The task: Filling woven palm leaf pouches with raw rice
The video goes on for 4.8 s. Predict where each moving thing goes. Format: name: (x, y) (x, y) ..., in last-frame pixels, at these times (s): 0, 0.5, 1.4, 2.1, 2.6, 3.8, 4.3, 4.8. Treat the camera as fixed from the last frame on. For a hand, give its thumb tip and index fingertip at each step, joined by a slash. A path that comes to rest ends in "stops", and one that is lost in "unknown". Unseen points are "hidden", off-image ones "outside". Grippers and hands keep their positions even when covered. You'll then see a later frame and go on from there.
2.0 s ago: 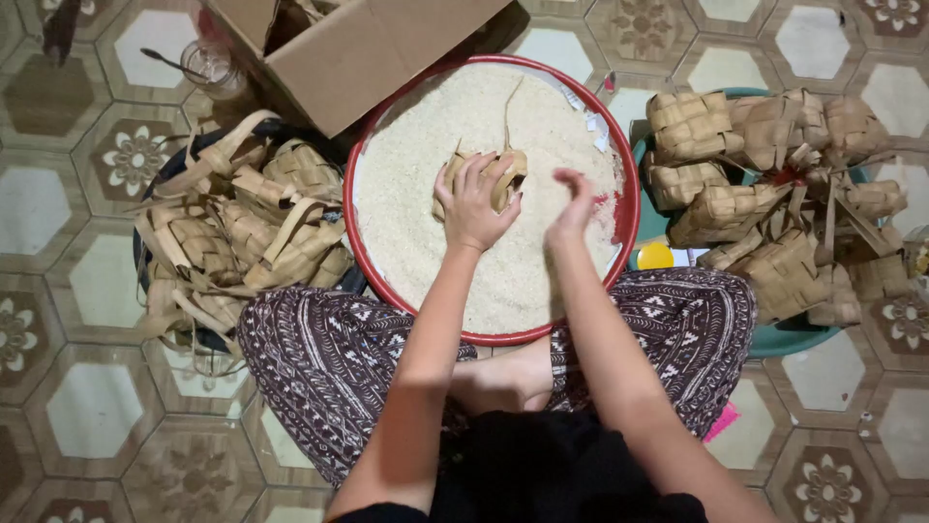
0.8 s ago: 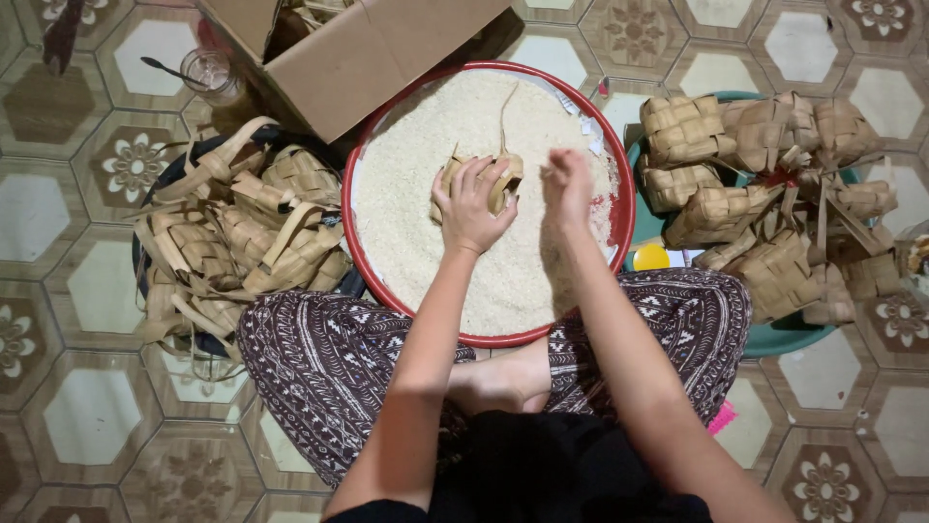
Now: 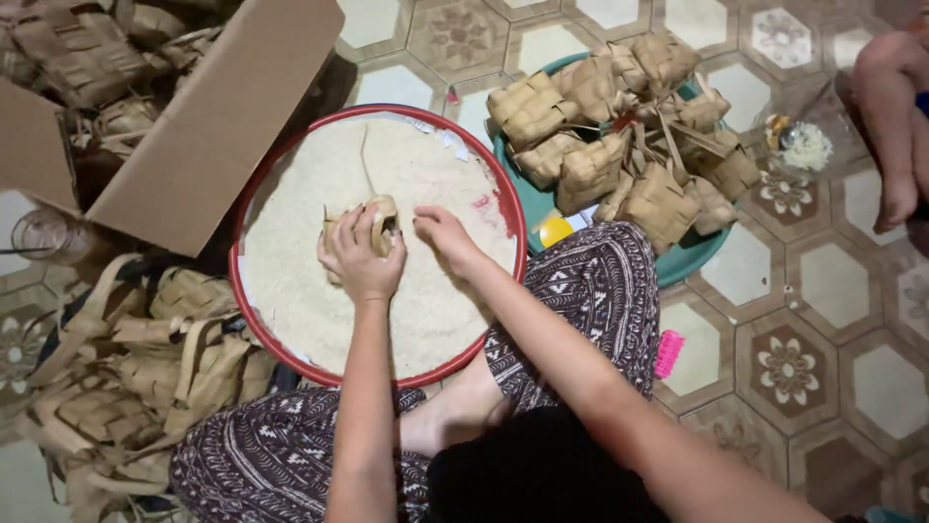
woven palm leaf pouch: (360, 235) (337, 249) (341, 245) stops
left hand: (396, 236)/(374, 209) (378, 245)/(354, 221) (382, 237)/(357, 209) stops
right hand: (413, 223)/(415, 207) (392, 186)/(380, 181) (400, 187)/(383, 181) (415, 200)/(405, 195) (379, 165)/(364, 182) (399, 215)/(409, 223) (398, 217)/(410, 217) (401, 216)/(408, 215)

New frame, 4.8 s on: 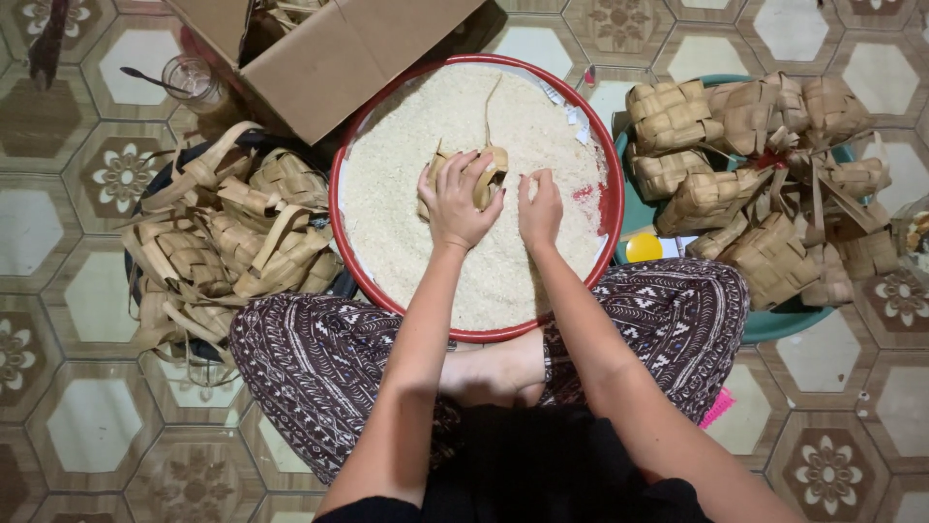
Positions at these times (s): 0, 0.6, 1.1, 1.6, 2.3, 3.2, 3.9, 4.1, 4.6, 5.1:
right hand: (522, 179)/(529, 181) (524, 180)/(526, 179) (526, 179)/(527, 178) (526, 184)/(527, 181) (525, 183)/(526, 180) (535, 156)/(542, 141) (551, 157)/(534, 167) (559, 144)/(538, 147) (542, 114)/(517, 126) (559, 164)/(546, 160)

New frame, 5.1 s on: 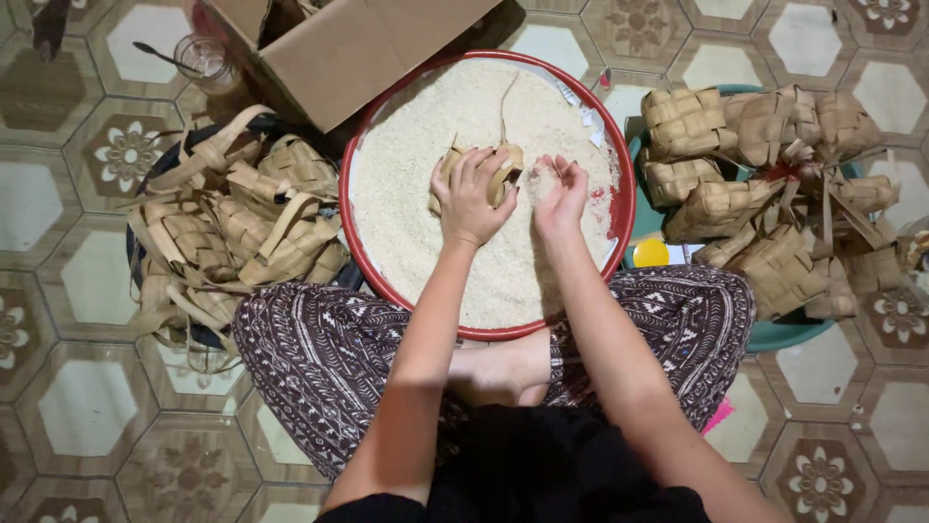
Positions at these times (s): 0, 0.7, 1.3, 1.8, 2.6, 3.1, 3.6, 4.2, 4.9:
right hand: (573, 163)/(560, 159) (578, 121)/(554, 127) (567, 141)/(553, 135) (537, 169)/(535, 165) (549, 162)/(547, 160) (558, 143)/(540, 140) (593, 173)/(583, 173) (568, 146)/(549, 144) (619, 169)/(636, 162)

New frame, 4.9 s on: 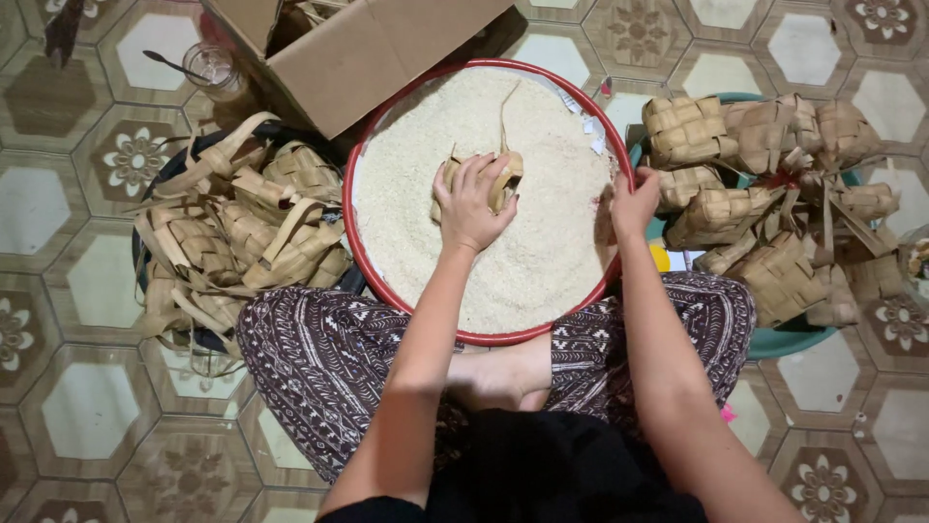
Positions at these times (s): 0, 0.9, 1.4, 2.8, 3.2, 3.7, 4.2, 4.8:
woven palm leaf pouch: (478, 186) (481, 185) (483, 187) (482, 188) (481, 188) (482, 187) (483, 186) (366, 223)
left hand: (516, 197)/(508, 158) (519, 197)/(511, 159) (521, 198)/(514, 158) (517, 199)/(511, 159) (518, 199)/(512, 159) (515, 198)/(510, 160) (517, 198)/(512, 158) (401, 231)/(376, 197)
right hand: (618, 176)/(636, 169) (615, 158)/(621, 161) (622, 159)/(628, 166) (573, 139)/(554, 150) (570, 146)/(560, 151) (529, 172)/(530, 181) (527, 174)/(532, 195) (403, 201)/(412, 214)

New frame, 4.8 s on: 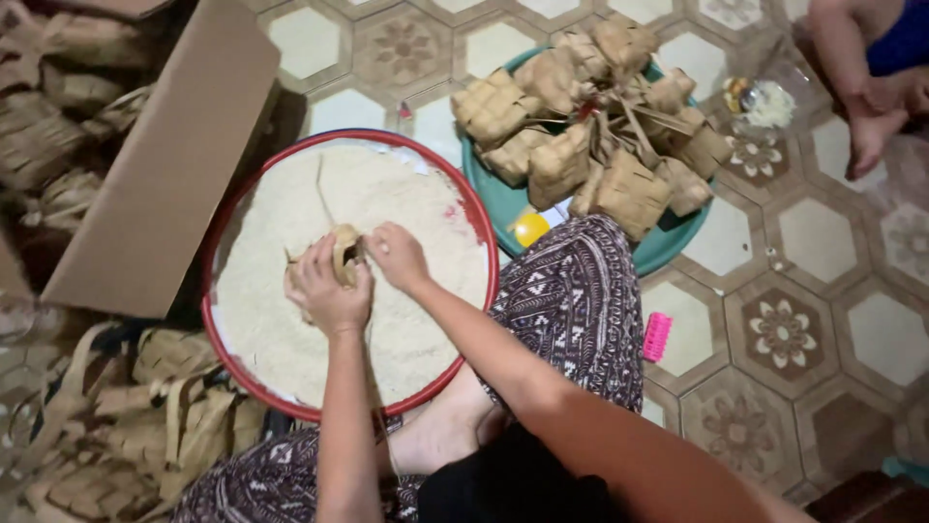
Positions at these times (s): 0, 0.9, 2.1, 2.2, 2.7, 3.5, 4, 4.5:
woven palm leaf pouch: (327, 263) (429, 223) (439, 212) stops
left hand: (362, 267)/(333, 237) (465, 228)/(449, 194) (474, 219)/(465, 185) stops
right hand: (362, 237)/(374, 247) (523, 192)/(500, 199) (532, 198)/(522, 190) (530, 189)/(519, 183) (514, 168)/(501, 166) (501, 166)/(482, 171) (519, 193)/(513, 191) (478, 159)/(469, 160)

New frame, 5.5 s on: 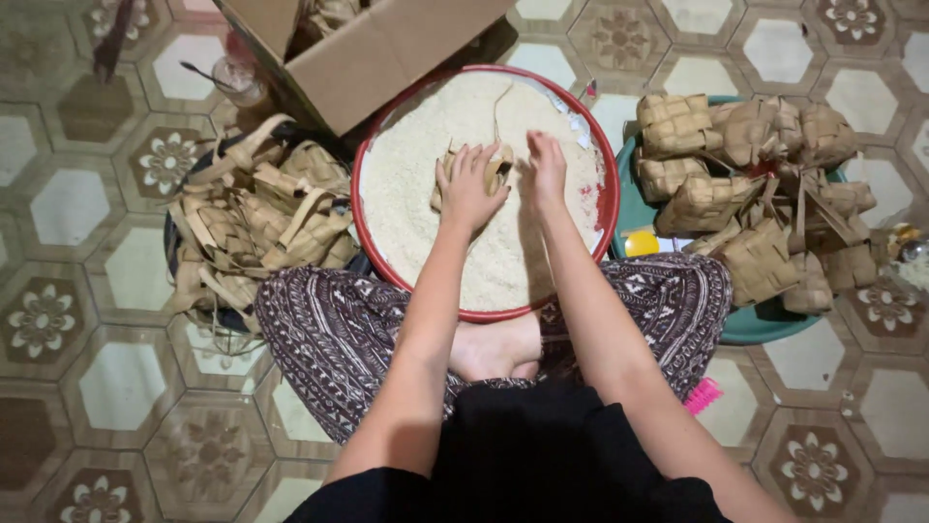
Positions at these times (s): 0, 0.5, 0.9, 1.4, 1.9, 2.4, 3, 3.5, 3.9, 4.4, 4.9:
woven palm leaf pouch: (473, 176) (472, 178) (474, 176) (474, 177) (476, 177) (493, 155) (523, 151) (505, 162) (500, 175) stops
left hand: (509, 190)/(497, 147) (509, 190)/(497, 148) (510, 191)/(499, 145) (510, 191)/(499, 145) (509, 192)/(501, 147) (518, 163)/(506, 120) (520, 142)/(514, 108) (495, 159)/(503, 129) (492, 168)/(502, 149) (493, 170)/(506, 152) (499, 166)/(507, 151)
right hand: (538, 133)/(537, 131) (558, 152)/(545, 150) (543, 141)/(537, 136) (548, 149)/(542, 142) (572, 153)/(568, 152) (512, 178)/(506, 147) (510, 165)/(540, 110) (485, 181)/(513, 114) (487, 191)/(498, 143) (487, 181)/(506, 141) (491, 189)/(513, 151)

